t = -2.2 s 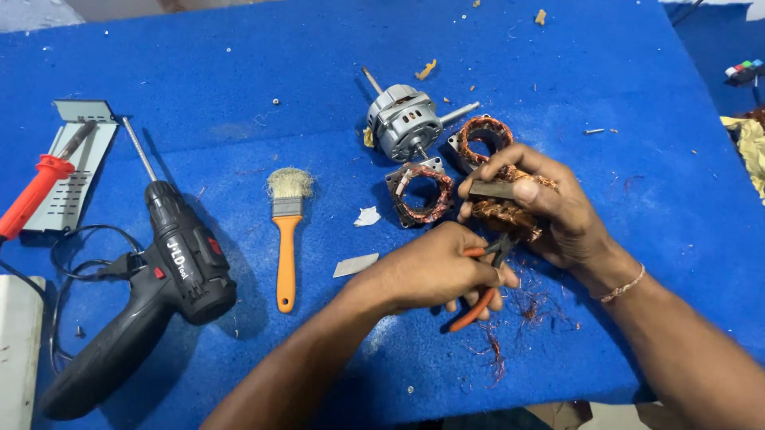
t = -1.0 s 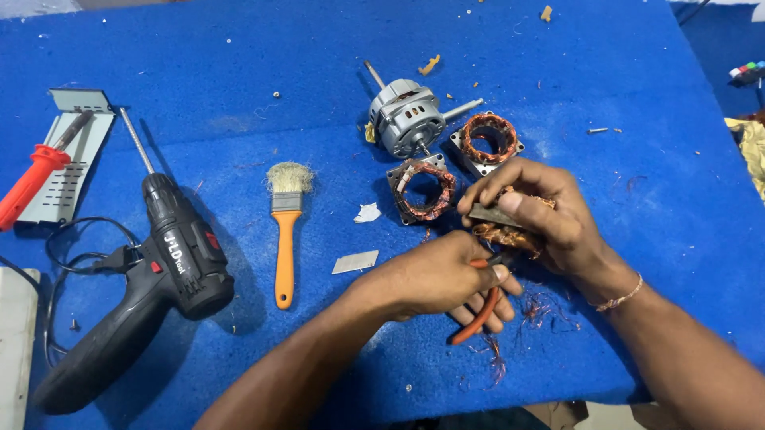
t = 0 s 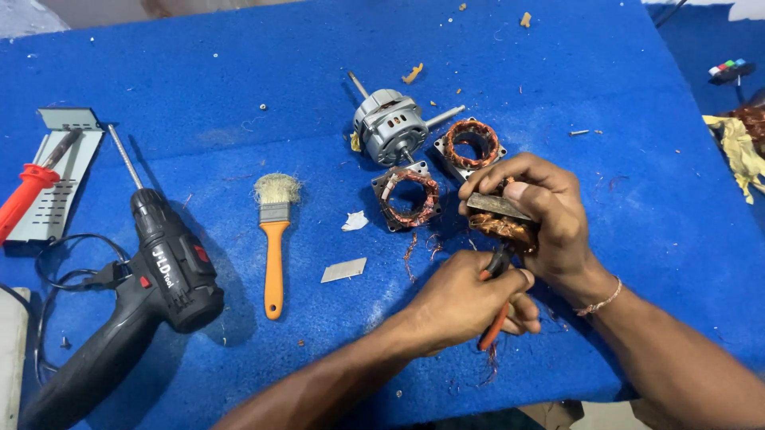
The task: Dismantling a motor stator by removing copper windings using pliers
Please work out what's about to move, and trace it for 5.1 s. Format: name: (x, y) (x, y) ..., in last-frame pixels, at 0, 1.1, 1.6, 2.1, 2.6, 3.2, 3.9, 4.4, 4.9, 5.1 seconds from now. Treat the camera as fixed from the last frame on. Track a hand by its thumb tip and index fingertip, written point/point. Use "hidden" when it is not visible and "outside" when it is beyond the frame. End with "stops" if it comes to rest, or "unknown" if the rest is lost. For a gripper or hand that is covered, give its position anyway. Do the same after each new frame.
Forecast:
orange-handled cutting pliers: (495, 287) (492, 269) (489, 286) (476, 275) (473, 263) (489, 235) (477, 229) (480, 237) (473, 230) (471, 237)
stator with thick copper windings: (503, 217) (511, 202) (511, 215) (493, 209) (517, 194) (542, 175) (527, 183) (524, 185) (517, 191) (512, 193)
left hand: (531, 277)/(527, 291) (526, 292)/(504, 290) (511, 263)/(528, 292) (500, 256)/(510, 271) (468, 241)/(530, 256) (506, 242)/(518, 217) (494, 239)/(487, 203) (502, 246)/(470, 212) (491, 238)/(474, 227) (491, 253)/(477, 234)
right hand: (509, 194)/(488, 189) (526, 163)/(503, 169) (517, 191)/(498, 189) (503, 187)/(483, 183) (539, 166)/(514, 164) (571, 156)/(553, 147) (520, 170)/(504, 152) (524, 176)/(507, 156) (508, 179)/(490, 157) (505, 177)/(488, 157)

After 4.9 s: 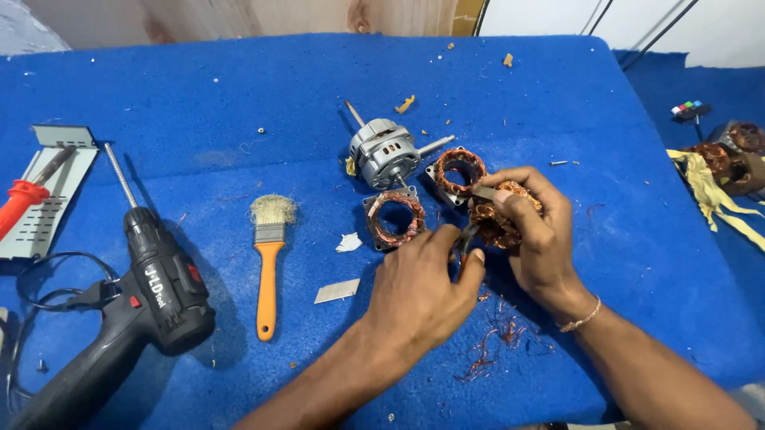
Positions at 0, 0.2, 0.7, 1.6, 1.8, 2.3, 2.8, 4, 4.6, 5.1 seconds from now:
left hand: (477, 258)/(461, 248) (478, 272)/(464, 254) (472, 257)/(464, 226) (484, 269)/(461, 233) (490, 275)/(460, 233) (473, 283)/(461, 242) (483, 279)/(469, 231) (460, 259)/(460, 210) (464, 257)/(455, 243) (471, 249)/(454, 246)
right hand: (492, 203)/(475, 183) (490, 201)/(474, 183) (514, 198)/(497, 178) (499, 222)/(483, 198) (500, 225)/(480, 199) (509, 217)/(492, 190) (503, 212)/(488, 188) (516, 208)/(500, 184) (508, 218)/(497, 191) (505, 213)/(497, 189)

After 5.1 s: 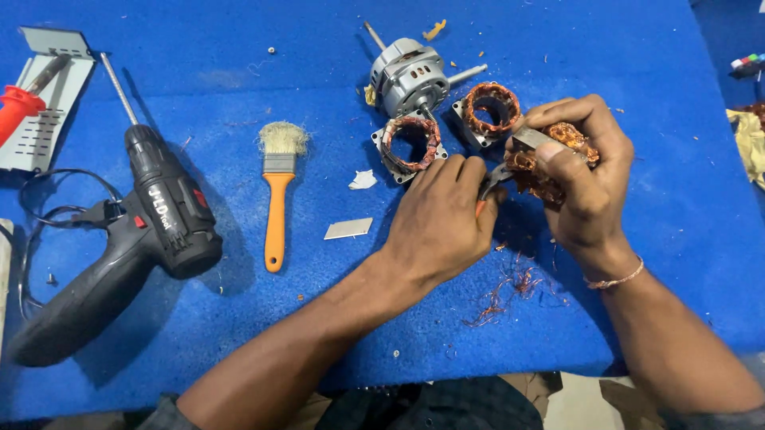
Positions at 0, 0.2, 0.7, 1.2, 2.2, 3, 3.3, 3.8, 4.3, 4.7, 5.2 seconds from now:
stator with thick copper windings: (547, 159) (546, 159) (543, 156) (546, 156) (538, 157) (543, 157) (540, 157) (539, 165) (539, 167) (536, 156) (527, 168)
left hand: (497, 195)/(479, 191) (489, 204)/(476, 191) (483, 205)/(475, 191) (494, 198)/(477, 192) (481, 209)/(473, 192) (486, 206)/(479, 187) (493, 206)/(478, 192) (493, 203)/(483, 192) (495, 207)/(483, 197) (485, 205)/(474, 192) (495, 207)/(478, 197)
right hand: (545, 153)/(538, 127) (541, 152)/(534, 127) (538, 152)/(526, 124) (541, 148)/(528, 124) (525, 166)/(505, 128) (531, 151)/(513, 122) (535, 150)/(513, 129) (543, 136)/(511, 131) (548, 128)/(504, 130) (524, 150)/(509, 123) (521, 152)/(492, 157)

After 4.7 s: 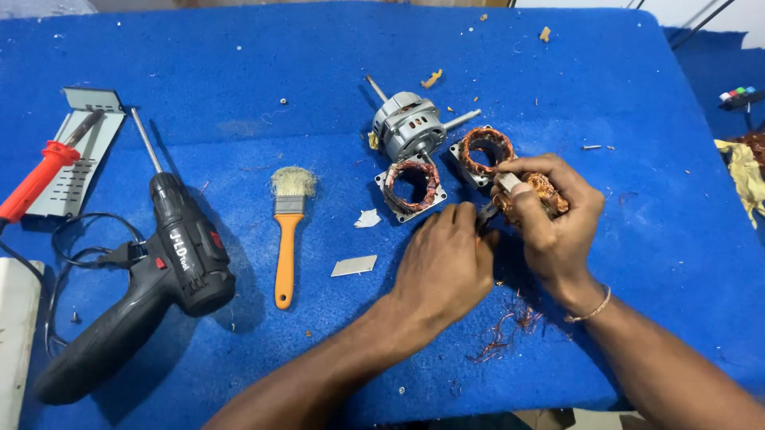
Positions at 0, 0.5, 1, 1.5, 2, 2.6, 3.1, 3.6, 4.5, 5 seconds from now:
orange-handled cutting pliers: (482, 223) (477, 236) (477, 232) (478, 226) (481, 232) (480, 224) (485, 220) (487, 219) (491, 205) (488, 211)
left hand: (483, 242)/(472, 228) (492, 243)/(476, 233) (490, 244)/(476, 225) (483, 242)/(466, 223) (490, 259)/(479, 211) (506, 229)/(493, 204) (488, 233)/(474, 220) (484, 233)/(478, 219) (485, 249)/(479, 210) (491, 226)/(477, 216)
right hand: (516, 192)/(501, 167) (512, 194)/(486, 197) (517, 195)/(488, 173) (524, 189)/(497, 171) (522, 199)/(496, 171) (534, 186)/(512, 160) (526, 194)/(504, 169) (534, 175)/(509, 169) (527, 181)/(515, 163) (536, 162)/(508, 160)

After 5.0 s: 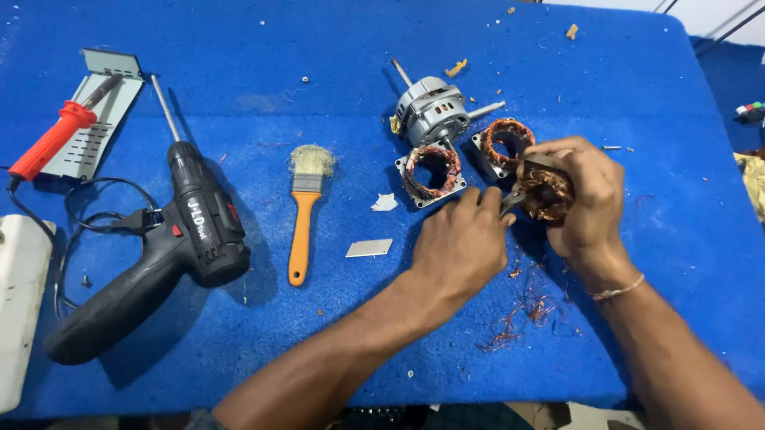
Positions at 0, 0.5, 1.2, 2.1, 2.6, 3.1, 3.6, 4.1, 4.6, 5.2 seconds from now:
orange-handled cutting pliers: (506, 204) (500, 219) (505, 208) (524, 243) (531, 252) (536, 267) (532, 266) (516, 224) (520, 230) (515, 254)
stator with thick copper windings: (545, 190) (551, 194) (561, 181) (582, 180) (581, 192) (588, 204) (595, 205) (575, 187) (576, 182) (569, 188)
left hand: (508, 219)/(494, 209) (505, 230)/(493, 219) (520, 207)/(523, 201) (549, 233)/(561, 249) (555, 247)/(563, 272) (559, 257)/(564, 292) (559, 260)/(553, 292) (535, 208)/(546, 237) (543, 223)/(543, 248) (537, 257)/(534, 284)
right hand: (561, 156)/(531, 153) (561, 153)/(516, 163) (586, 135)/(537, 138) (598, 128)/(549, 144) (587, 141)/(548, 165) (594, 160)/(553, 192) (601, 164)/(557, 196) (594, 140)/(543, 153) (599, 130)/(554, 146) (589, 135)/(538, 153)

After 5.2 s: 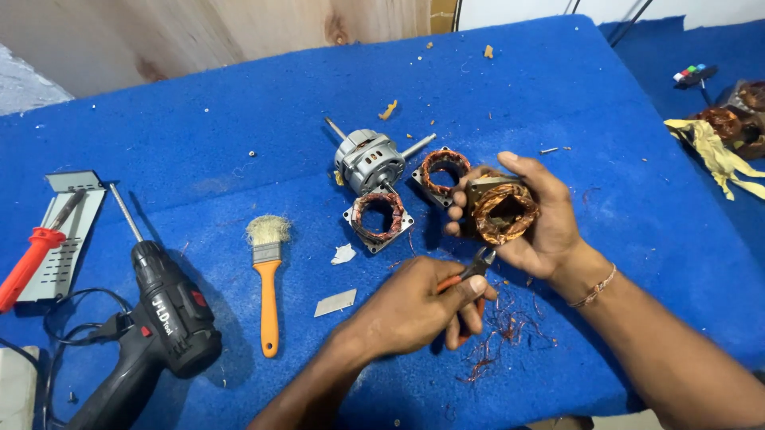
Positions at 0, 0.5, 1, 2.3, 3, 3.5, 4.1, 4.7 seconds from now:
orange-handled cutting pliers: (466, 283) (456, 281) (467, 291) (467, 248) (459, 278) (455, 282) (467, 257) (477, 248)
stator with thick copper windings: (501, 209) (482, 226) (488, 218) (491, 211) (498, 205) (487, 216) (488, 213) (513, 192)
left hand: (485, 282)/(491, 308) (471, 286)/(464, 316) (483, 278)/(482, 296) (445, 262)/(448, 250) (474, 271)/(493, 274) (468, 274)/(485, 283) (453, 271)/(449, 277) (445, 266)/(459, 238)
right hand: (505, 157)/(464, 182) (473, 178)/(445, 208) (481, 171)/(458, 194) (496, 158)/(458, 190) (504, 153)/(466, 182) (493, 168)/(458, 188) (494, 166)/(467, 182) (528, 146)/(490, 166)

